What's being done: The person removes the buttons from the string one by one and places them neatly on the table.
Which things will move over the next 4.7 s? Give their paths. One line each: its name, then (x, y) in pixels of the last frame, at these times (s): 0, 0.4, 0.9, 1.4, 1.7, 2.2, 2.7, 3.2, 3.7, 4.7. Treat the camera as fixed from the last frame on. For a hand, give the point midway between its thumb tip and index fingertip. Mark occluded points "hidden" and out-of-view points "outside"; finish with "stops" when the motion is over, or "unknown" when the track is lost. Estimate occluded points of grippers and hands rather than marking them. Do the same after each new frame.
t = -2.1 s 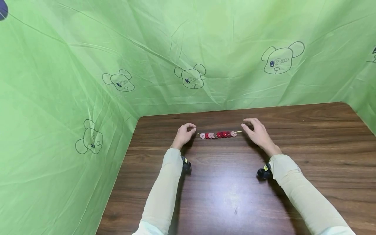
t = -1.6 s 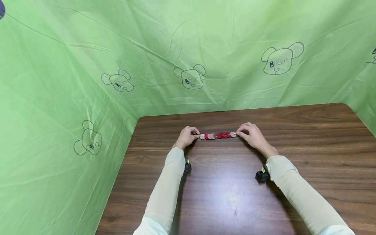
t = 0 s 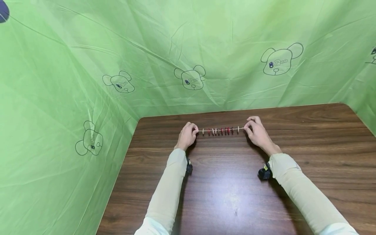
right hand: (246, 129) (247, 130) (242, 131) (241, 132) (240, 132) (240, 132) (239, 133) (240, 132) (240, 132) (233, 133)

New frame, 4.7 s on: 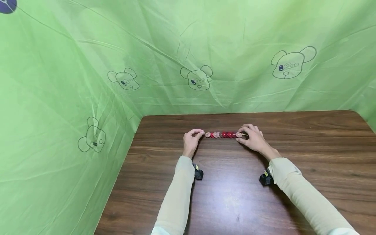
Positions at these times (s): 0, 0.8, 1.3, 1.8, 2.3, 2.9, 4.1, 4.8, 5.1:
pink button: (239, 134) (239, 134) (239, 134) (241, 133) (243, 133) (246, 133) (252, 134) stops
right hand: (238, 136) (238, 135) (238, 135) (240, 135) (242, 135) (245, 135) (251, 135) stops

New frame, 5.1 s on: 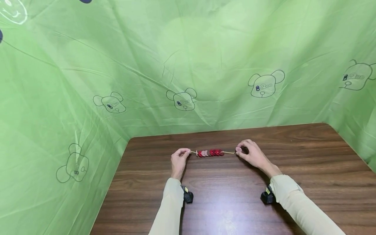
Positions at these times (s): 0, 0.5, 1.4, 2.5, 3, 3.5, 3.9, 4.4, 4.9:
pink button: (239, 149) (234, 150) (212, 166) (204, 172) stops
right hand: (237, 151) (232, 152) (210, 169) (202, 174) (202, 174) (202, 173) (206, 166) (219, 152) (220, 153)

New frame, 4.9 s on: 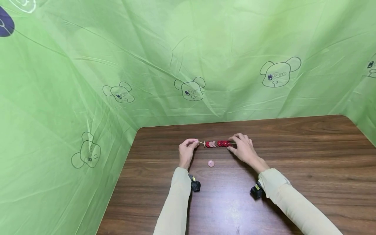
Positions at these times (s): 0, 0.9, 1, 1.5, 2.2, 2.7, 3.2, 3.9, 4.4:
maroon button: (230, 143) (229, 143) (230, 143) (233, 141) (236, 140) (237, 140) (240, 140) (243, 139) (245, 140)
right hand: (228, 144) (229, 144) (229, 144) (232, 143) (236, 143) (237, 142) (239, 142) (243, 141) (246, 141)

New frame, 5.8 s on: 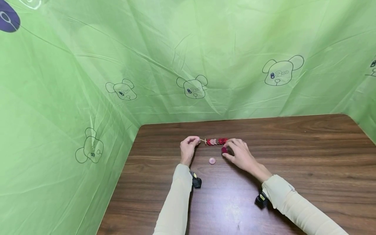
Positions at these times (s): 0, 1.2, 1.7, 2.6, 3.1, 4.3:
maroon button: (224, 150) (213, 167) stops
right hand: (223, 152) (211, 169) (210, 171) (211, 167) (219, 154) (227, 141)

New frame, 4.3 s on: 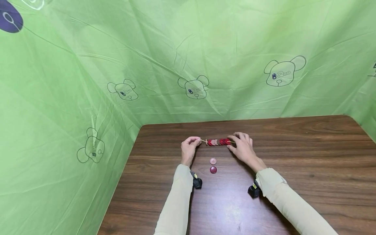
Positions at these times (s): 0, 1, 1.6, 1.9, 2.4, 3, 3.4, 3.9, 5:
bright red button: (228, 141) (230, 141) (236, 141) (238, 142) (240, 142) (242, 142) (243, 141) (245, 140) (247, 139)
right hand: (228, 142) (230, 143) (236, 143) (238, 144) (239, 144) (242, 143) (243, 143) (245, 142) (246, 141)

